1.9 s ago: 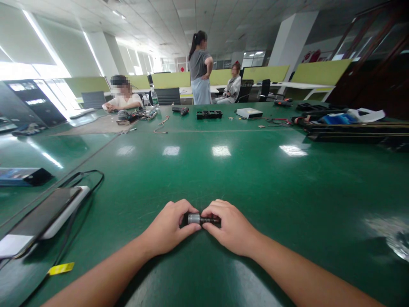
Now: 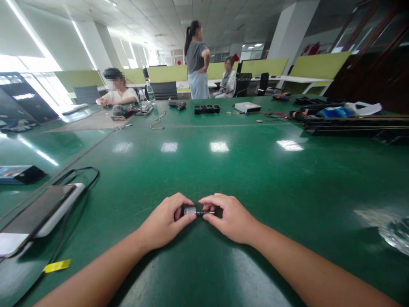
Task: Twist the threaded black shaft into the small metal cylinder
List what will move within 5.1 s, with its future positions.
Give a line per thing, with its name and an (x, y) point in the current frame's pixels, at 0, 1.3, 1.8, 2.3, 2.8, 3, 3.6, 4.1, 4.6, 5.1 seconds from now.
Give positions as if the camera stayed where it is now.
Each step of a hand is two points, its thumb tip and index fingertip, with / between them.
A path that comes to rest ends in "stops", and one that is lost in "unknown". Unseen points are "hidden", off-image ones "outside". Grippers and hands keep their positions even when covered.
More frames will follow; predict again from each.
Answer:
black coil spring: (204, 212) (206, 213) (206, 214) (221, 208) (203, 212) (204, 213) (205, 214) stops
right hand: (206, 216)/(198, 205) (203, 218)/(199, 215) (205, 219)/(203, 216) (217, 213)/(219, 213) (212, 219)/(202, 208) (211, 219)/(199, 205) (206, 217)/(201, 215) (204, 221)/(199, 216) (204, 222)/(201, 218) (205, 222)/(205, 218)

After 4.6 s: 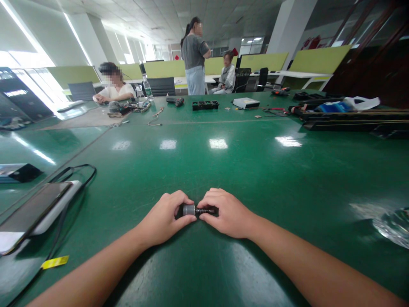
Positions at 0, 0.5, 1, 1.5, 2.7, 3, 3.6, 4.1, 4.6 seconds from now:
black coil spring: (204, 211) (205, 210) (217, 205) (200, 207) (202, 211) (204, 212) (205, 212) (204, 208) (217, 205)
right hand: (202, 217)/(199, 213) (202, 217)/(202, 213) (215, 209)/(216, 208) (209, 210)/(205, 206) (202, 217)/(197, 212) (201, 218)/(197, 214) (203, 219)/(201, 214) (206, 214)/(206, 211) (213, 209)/(214, 207)

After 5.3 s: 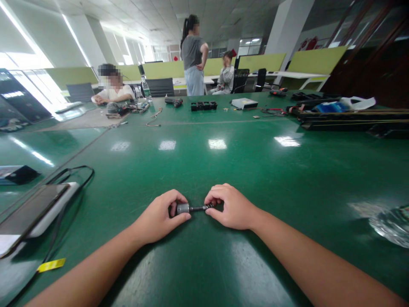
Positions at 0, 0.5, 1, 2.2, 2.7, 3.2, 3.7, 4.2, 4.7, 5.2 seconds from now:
black coil spring: (209, 206) (197, 209) (199, 210) (201, 212) (201, 212) (201, 211) (215, 206) (199, 208) stops
right hand: (208, 211)/(207, 209) (204, 214)/(195, 205) (203, 216)/(197, 210) (201, 216)/(196, 214) (200, 218)/(198, 214) (202, 218)/(200, 214) (214, 212)/(213, 209) (207, 211)/(204, 209) (202, 214)/(198, 207) (204, 213)/(196, 206)

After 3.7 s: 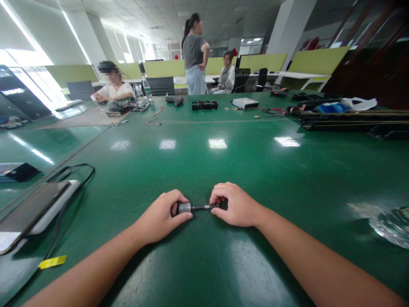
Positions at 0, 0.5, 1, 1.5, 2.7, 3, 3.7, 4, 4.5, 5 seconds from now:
black coil spring: (215, 206) (199, 207) (198, 208) (198, 209) (202, 210) (202, 210) (202, 210) (202, 209) (217, 200) (202, 205)
right hand: (214, 211)/(213, 208) (207, 210)/(205, 208) (203, 212)/(198, 206) (205, 211)/(197, 204) (200, 216)/(195, 212) (201, 215)/(196, 212) (204, 216)/(200, 213) (203, 215)/(201, 211) (215, 204)/(213, 203) (207, 209)/(204, 206)

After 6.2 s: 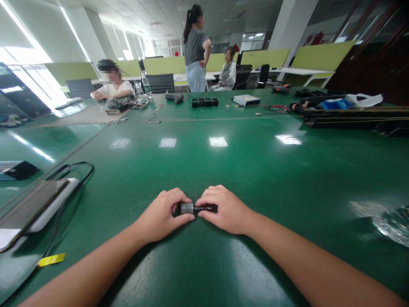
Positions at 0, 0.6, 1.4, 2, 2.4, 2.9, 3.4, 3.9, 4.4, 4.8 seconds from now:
black coil spring: (202, 208) (202, 208) (216, 203) (203, 205) (199, 208) (199, 207) (203, 208) (204, 209) (215, 198) (213, 200)
left hand: (194, 217)/(191, 207) (194, 216)/(190, 208) (192, 214)/(189, 206) (192, 214)/(188, 206) (192, 216)/(190, 206) (192, 215)/(190, 207) (193, 215)/(190, 208) (194, 215)/(190, 208) (190, 208)/(187, 202) (189, 207)/(187, 201)
right hand: (199, 215)/(195, 210) (203, 214)/(199, 211) (213, 210)/(213, 207) (208, 210)/(203, 206) (204, 211)/(198, 203) (203, 212)/(198, 207) (199, 214)/(196, 211) (203, 213)/(201, 212) (210, 203)/(211, 202) (209, 204)/(209, 202)

